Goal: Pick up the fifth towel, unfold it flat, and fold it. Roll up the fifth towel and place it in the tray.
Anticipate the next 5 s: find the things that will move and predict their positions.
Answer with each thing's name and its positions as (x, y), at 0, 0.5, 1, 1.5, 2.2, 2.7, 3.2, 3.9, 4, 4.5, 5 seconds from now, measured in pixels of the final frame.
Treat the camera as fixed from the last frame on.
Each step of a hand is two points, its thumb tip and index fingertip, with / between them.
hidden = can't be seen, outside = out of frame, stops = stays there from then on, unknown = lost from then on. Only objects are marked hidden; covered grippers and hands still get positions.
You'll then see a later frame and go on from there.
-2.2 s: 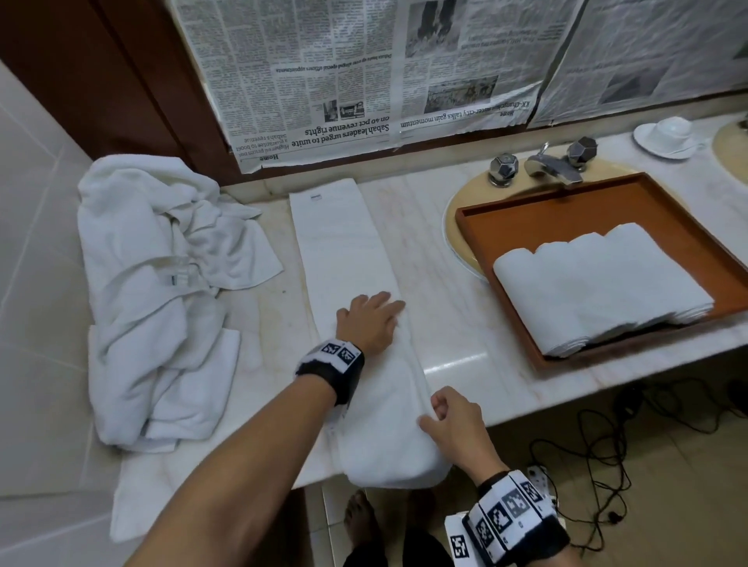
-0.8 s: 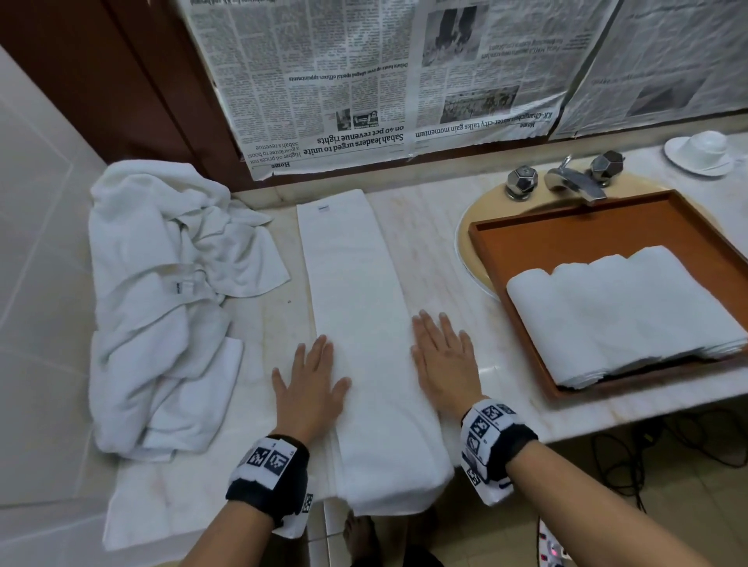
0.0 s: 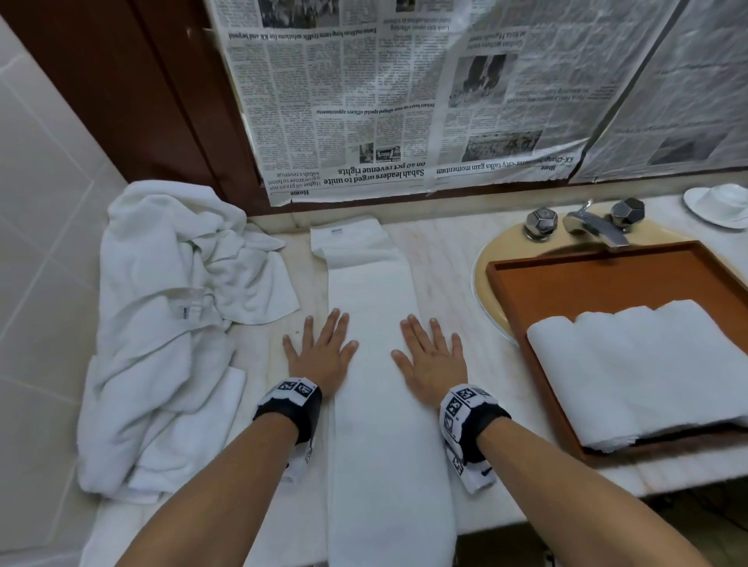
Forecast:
white hand towel: (379, 374) (381, 369) (380, 375) (381, 383) (382, 379) (378, 340) (383, 330) (391, 343) stops
left hand: (352, 342)/(344, 315) (379, 406)/(374, 372) (354, 411)/(346, 375) (358, 457)/(348, 414) (370, 487)/(358, 443) (371, 407)/(355, 370) (386, 440)/(384, 415) (374, 466)/(366, 454) (371, 463)/(367, 455) (378, 478)/(377, 460) (381, 486)/(372, 476)
right hand: (398, 350)/(405, 322) (391, 408)/(390, 371) (408, 414)/(410, 375) (424, 444)/(428, 400) (393, 489)/(402, 443) (392, 404)/(400, 366) (415, 432)/(415, 408) (448, 451)/(444, 455) (451, 450)/(446, 453) (447, 479)/(444, 463) (439, 447)/(438, 445)

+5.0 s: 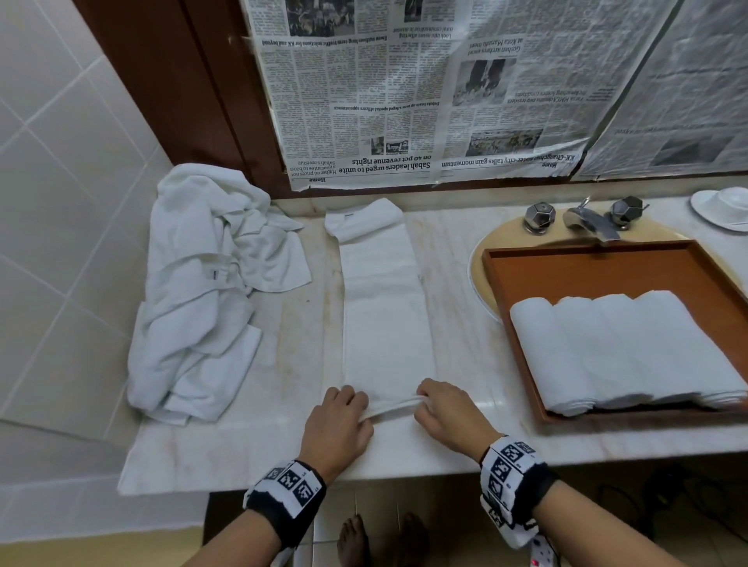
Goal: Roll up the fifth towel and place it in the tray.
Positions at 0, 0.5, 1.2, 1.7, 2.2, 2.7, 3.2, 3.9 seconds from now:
white hand towel: (386, 311) (383, 322) (382, 324) (381, 321) (382, 321) (384, 320) (387, 320) (385, 327)
left hand: (367, 427)/(360, 420) (359, 407)/(360, 395) (365, 436)/(363, 422) (355, 403)/(357, 410) (371, 445)/(362, 424) (364, 394)/(361, 402) (382, 427)/(373, 414) (370, 405)/(365, 393)
right hand: (419, 401)/(420, 401) (432, 411)/(424, 400) (419, 423)/(415, 416) (421, 406)/(419, 397) (417, 416)/(417, 408) (420, 401)/(414, 394) (415, 406)/(414, 392) (424, 410)/(419, 407)

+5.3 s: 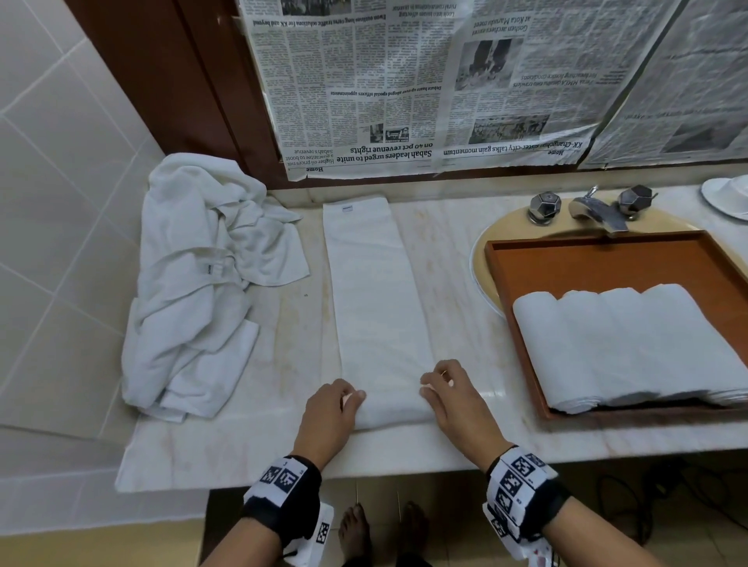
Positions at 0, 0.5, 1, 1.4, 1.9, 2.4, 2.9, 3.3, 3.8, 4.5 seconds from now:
white hand towel: (376, 321) (375, 324) (376, 322) (379, 323) (377, 323) (378, 330) (380, 333) (379, 331) (377, 332) (379, 340)
left hand: (360, 390)/(355, 401) (379, 433)/(364, 405) (368, 398)/(359, 392) (378, 410)/(376, 382) (383, 394)/(374, 376) (375, 392)/(357, 374) (370, 406)/(359, 382) (384, 408)/(353, 378) (372, 379)/(356, 377) (383, 401)/(370, 383)
right hand: (425, 387)/(424, 386) (407, 413)/(408, 394) (400, 408)/(406, 390) (398, 386)/(407, 387) (398, 421)/(400, 392) (394, 409)/(398, 386) (394, 404)/(402, 391) (401, 381)/(410, 374) (387, 409)/(399, 377) (388, 422)/(404, 396)

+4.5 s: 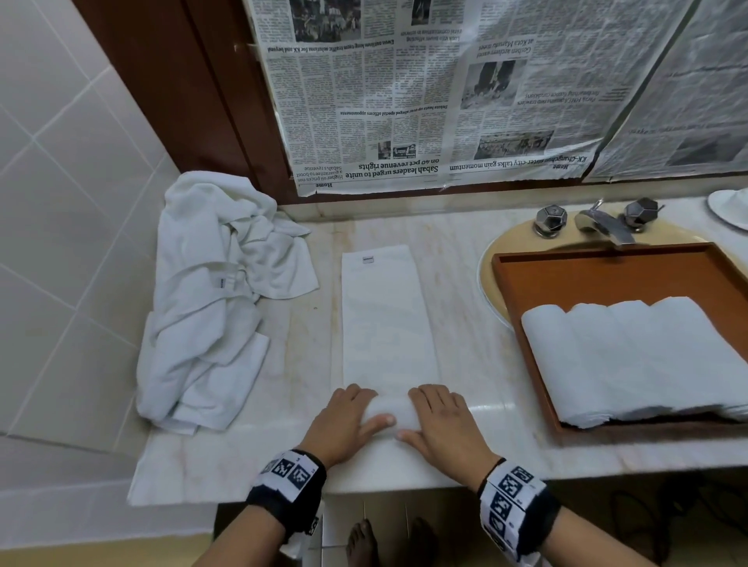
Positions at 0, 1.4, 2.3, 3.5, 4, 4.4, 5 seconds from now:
white hand towel: (388, 353) (386, 365) (390, 366) (390, 381) (393, 392) stops
left hand: (393, 415)/(379, 396) (397, 430)/(383, 397) (397, 422)/(381, 390) (399, 418)/(387, 394) (406, 442)/(388, 403) (403, 431)/(387, 395) (405, 407)/(392, 393)
right hand: (398, 436)/(413, 410) (401, 436)/(410, 403) (400, 428)/(412, 395) (414, 467)/(418, 409) (407, 443)/(411, 405) (407, 440)/(416, 400) (416, 455)/(421, 403)

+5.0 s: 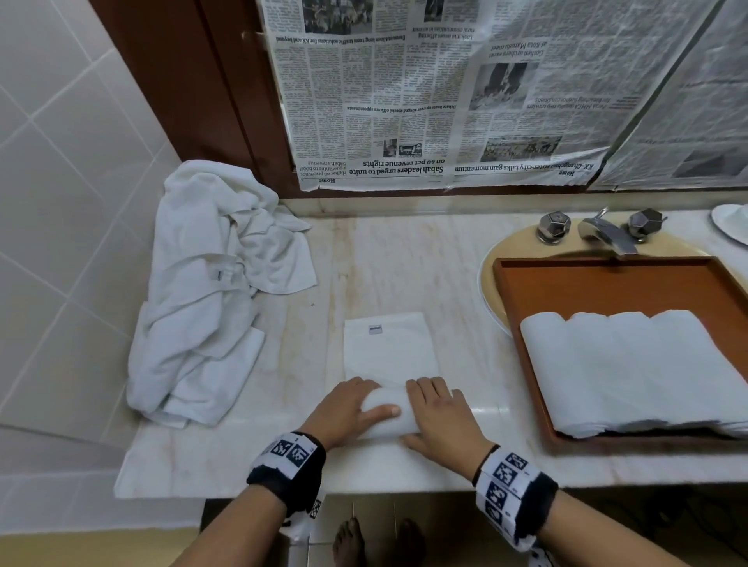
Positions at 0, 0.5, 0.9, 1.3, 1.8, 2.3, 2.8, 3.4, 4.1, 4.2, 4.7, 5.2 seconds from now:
white hand towel: (390, 388) (395, 393) (394, 387) (390, 383) (392, 385) (391, 385) (393, 387) (389, 372) (399, 418) (405, 429) (500, 443) outside
left hand: (400, 409)/(387, 394) (403, 432)/(380, 395) (404, 424)/(375, 384) (400, 416)/(371, 384) (400, 420)/(375, 372) (396, 411)/(375, 372) (392, 391)/(376, 372) (392, 382)/(374, 357) (396, 422)/(378, 404) (399, 437)/(380, 414) (502, 431)/(483, 415) outside
right hand: (408, 458)/(416, 405) (401, 430)/(412, 400) (401, 423)/(411, 386) (408, 420)/(414, 375) (406, 415)/(409, 379) (401, 416)/(409, 372) (410, 416)/(415, 366) (411, 391)/(401, 341) (406, 428)/(422, 404) (414, 442)/(429, 413) (517, 459)/(517, 430) outside

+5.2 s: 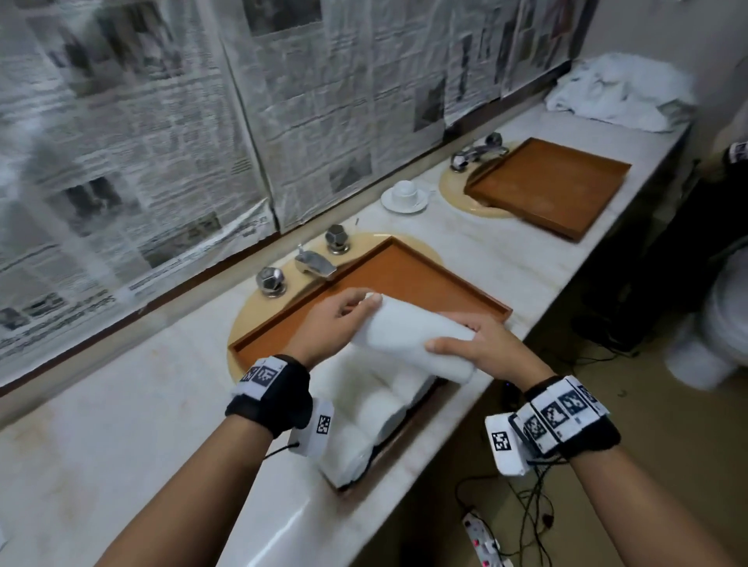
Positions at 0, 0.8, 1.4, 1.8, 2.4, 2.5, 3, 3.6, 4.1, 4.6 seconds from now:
white hand towel: (413, 337) (439, 309) (445, 314) (447, 314) (443, 311) (442, 310) (434, 309) (434, 309) (434, 309) hidden
left hand: (376, 295)/(380, 297) (423, 309)/(408, 280) (430, 308)/(423, 282) (430, 311)/(422, 283) (429, 313)/(421, 280) (428, 311)/(418, 279) (400, 320)/(389, 296) (196, 490)/(180, 447) outside outside
right hand: (428, 347)/(423, 323) (444, 310)/(446, 311) (449, 313)/(450, 306) (458, 311)/(458, 305) (449, 324)/(458, 305) (449, 323)/(460, 300) (443, 324)/(454, 296) (259, 463)/(273, 403) outside outside

